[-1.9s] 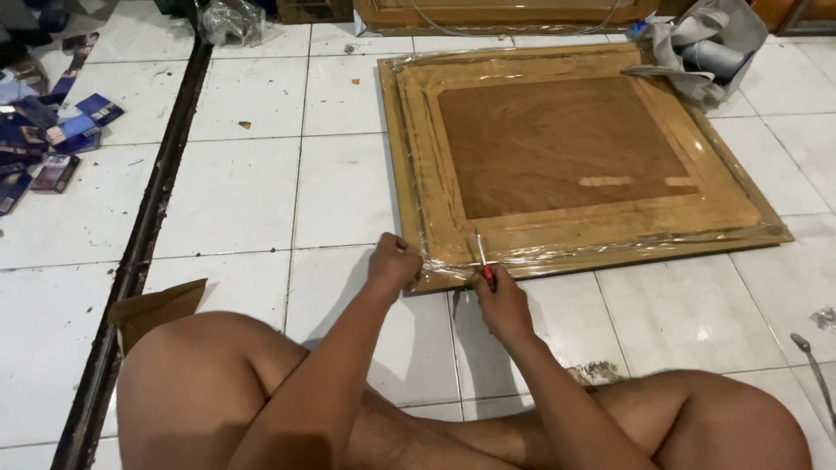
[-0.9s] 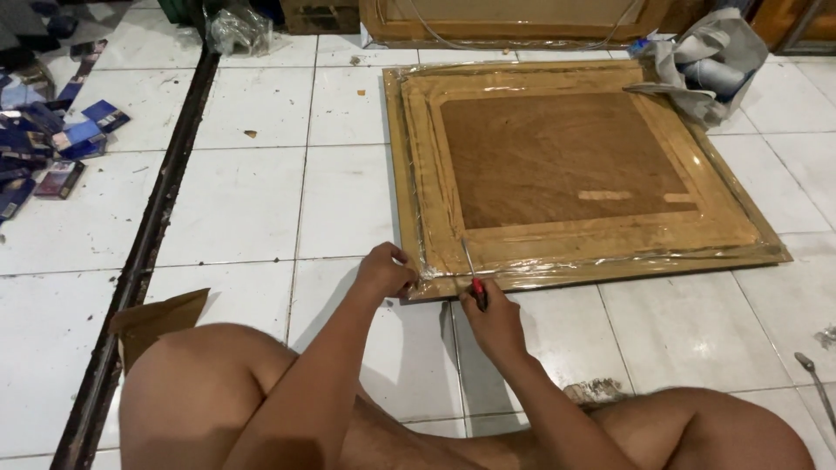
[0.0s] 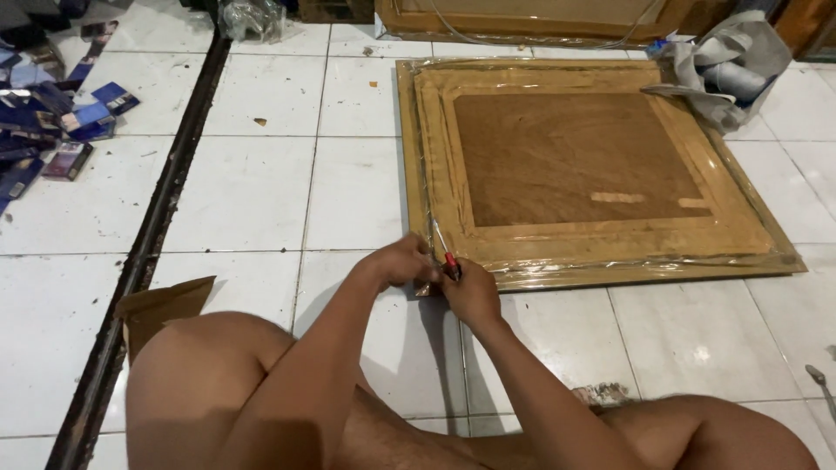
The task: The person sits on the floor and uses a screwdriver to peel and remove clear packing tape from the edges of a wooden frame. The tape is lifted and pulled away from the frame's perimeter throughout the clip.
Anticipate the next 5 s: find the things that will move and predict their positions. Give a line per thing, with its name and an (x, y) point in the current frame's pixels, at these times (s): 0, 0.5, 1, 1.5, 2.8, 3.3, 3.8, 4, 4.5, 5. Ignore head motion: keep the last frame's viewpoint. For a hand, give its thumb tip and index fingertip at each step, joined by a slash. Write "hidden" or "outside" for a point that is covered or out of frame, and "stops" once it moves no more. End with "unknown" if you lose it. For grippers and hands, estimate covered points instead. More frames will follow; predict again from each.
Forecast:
red and black screwdriver: (451, 260) (524, 250) (835, 297) outside (470, 300) (471, 294) (457, 304) (455, 302) (448, 298) (448, 310)
clear packing tape strip: (546, 269) (590, 268) (580, 270) (580, 270) (570, 297) (564, 298) stops
left hand: (436, 278)/(428, 257) (487, 265)/(473, 241) (462, 232)/(467, 245) (452, 222)/(450, 250) (456, 287)/(414, 272) (437, 284)/(426, 288) (439, 285)/(420, 282) (437, 289)/(422, 285) (439, 292)/(422, 281) (441, 286)/(429, 287)
right hand: (442, 277)/(444, 276) (498, 269)/(502, 256) (800, 265)/(818, 279) (805, 350)/(827, 352) (468, 320)/(464, 306) (474, 298)/(463, 298) (464, 305)/(456, 312) (464, 302)/(459, 306) (447, 293)/(438, 305) (452, 301)/(444, 320)

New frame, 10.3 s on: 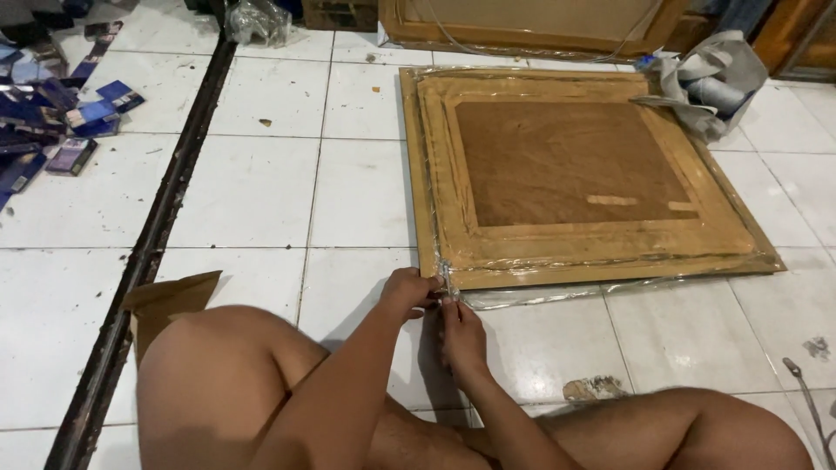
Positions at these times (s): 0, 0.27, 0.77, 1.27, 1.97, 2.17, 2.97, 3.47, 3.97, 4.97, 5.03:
red and black screwdriver: (451, 296) (449, 294) (508, 267) (497, 259) (499, 261) (499, 258) (505, 256) (506, 256) (457, 246) (532, 205) (547, 204)
clear packing tape strip: (556, 295) (556, 294) (568, 290) (565, 292) (564, 291) (563, 289) (567, 290) (567, 289) (559, 293) (614, 287) (614, 287)
left hand: (442, 281)/(425, 276) (444, 281)/(430, 286) (438, 264)/(446, 259) (444, 259)/(446, 256) (448, 261)/(445, 260) (447, 271)/(449, 265) (446, 273)/(440, 269) (454, 222)/(453, 221) (426, 240)/(431, 244) (500, 233)/(503, 231) (510, 233)/(514, 230)
right hand: (447, 295)/(440, 310) (451, 292)/(442, 317) (496, 280)/(507, 280) (486, 270)/(492, 273) (486, 272)/(490, 280) (488, 270)/(491, 277) (490, 266)/(493, 270) (489, 267)/(493, 273) (449, 270)/(456, 272) (505, 220)/(509, 221) (520, 222)/(523, 223)

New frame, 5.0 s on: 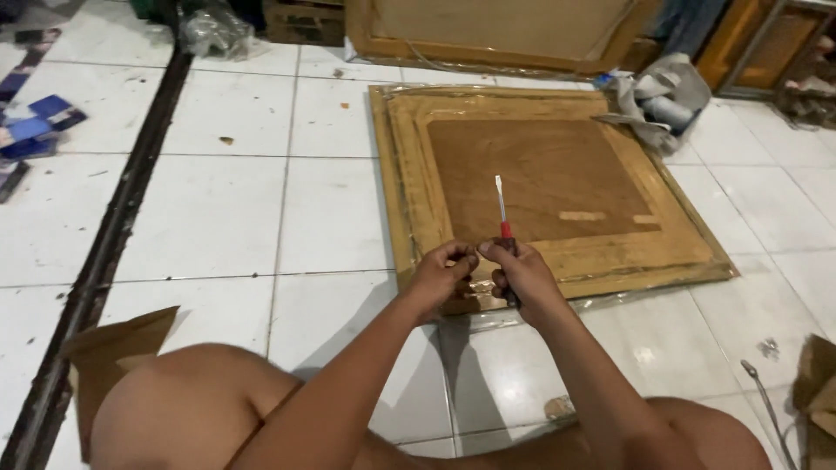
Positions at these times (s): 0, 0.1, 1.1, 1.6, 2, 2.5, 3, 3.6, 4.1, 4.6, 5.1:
red and black screwdriver: (506, 231) (520, 230) (814, 387) (810, 377) (638, 261) (459, 301) (461, 303) (460, 303) (443, 306) (425, 317) (425, 313)
clear packing tape strip: (581, 305) (581, 305) (581, 305) (581, 305) (563, 309) (547, 312) (545, 313) stops
left hand: (475, 260)/(478, 257) (486, 260)/(489, 256) (740, 356)/(729, 351) (661, 337)/(660, 357) (506, 325)/(487, 349) (433, 294)/(417, 296) (413, 280)/(410, 288) (419, 288)/(399, 300) (420, 304)/(399, 298) (421, 300)/(402, 296) (420, 298)/(396, 295)
right hand: (480, 247)/(483, 247) (495, 249)/(497, 248) (778, 355)/(785, 367) (807, 357)/(786, 356) (616, 263)/(609, 276) (438, 323)/(439, 317) (447, 327)/(446, 318) (451, 320)/(445, 316) (442, 308)/(438, 306) (431, 314)/(417, 321) (429, 311)/(421, 316)

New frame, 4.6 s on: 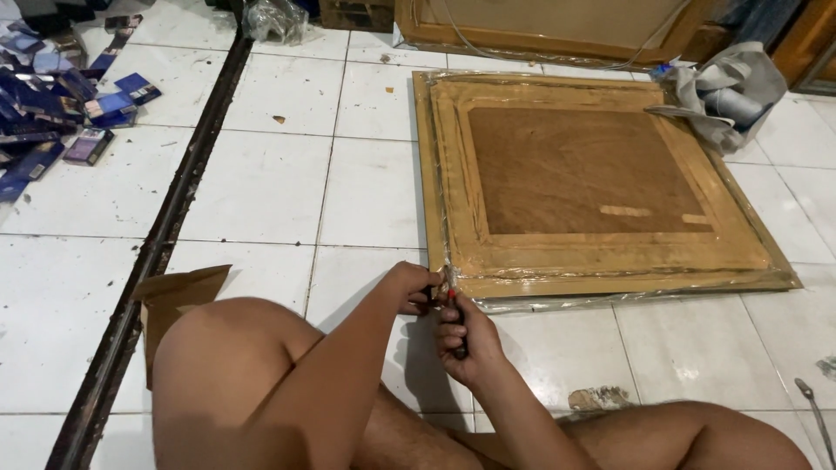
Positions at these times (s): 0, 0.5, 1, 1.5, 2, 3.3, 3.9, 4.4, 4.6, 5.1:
red and black screwdriver: (452, 295) (452, 292) (444, 299) (448, 300) (445, 296) (496, 269) (492, 276) (488, 275) (487, 276) (460, 251)
clear packing tape strip: (568, 303) (568, 303) (567, 304) (566, 305) (566, 302) (570, 300) (571, 300) (574, 299) (570, 300) (568, 279)
left hand: (450, 281)/(432, 277) (449, 279)/(425, 275) (442, 290)/(424, 282) (424, 249)/(425, 281) (432, 260)/(436, 278) (429, 254)/(423, 263) (440, 259)/(444, 254) (447, 261)/(446, 255) (442, 258)/(439, 253) (438, 265)/(440, 260)
right hand: (458, 293)/(444, 298) (457, 290)/(448, 294) (448, 287)/(438, 294) (453, 296)/(445, 314) (454, 285)/(440, 304) (479, 272)/(476, 283) (474, 289)/(477, 287) (473, 288)/(475, 287) (473, 287)/(474, 289) (441, 283)/(457, 267)

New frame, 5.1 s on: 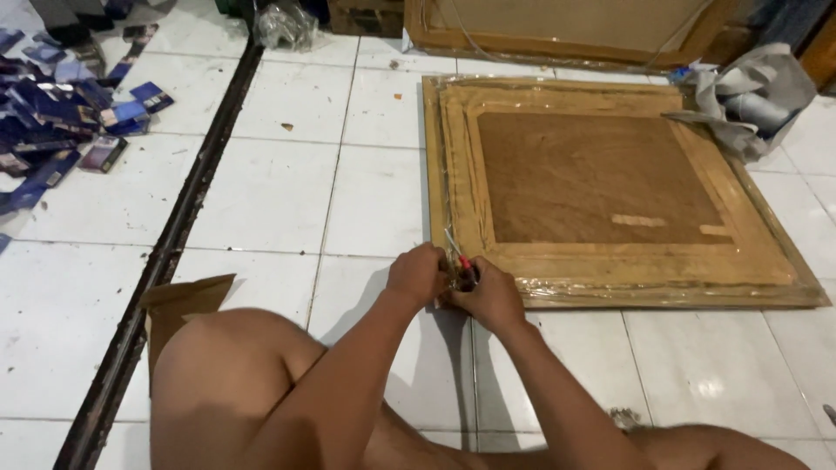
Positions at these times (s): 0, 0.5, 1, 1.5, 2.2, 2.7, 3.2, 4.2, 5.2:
red and black screwdriver: (464, 261) (475, 261) (481, 259) (463, 241) (446, 229) (438, 237) (448, 228) (448, 225) (450, 211)
left hand: (441, 275)/(443, 270) (447, 273)/(443, 273) (449, 273)/(443, 271) (446, 285)/(434, 281) (442, 286)/(433, 278) (441, 288)/(434, 282) (441, 287)/(435, 276) (441, 295)/(433, 273) (443, 295)/(433, 272)
right hand: (444, 294)/(461, 277) (447, 299)/(465, 276) (454, 297)/(464, 279) (445, 275)/(457, 258) (444, 265)/(456, 253) (445, 267)/(454, 264) (450, 265)/(459, 255) (432, 265)/(459, 245) (448, 249)/(458, 239)

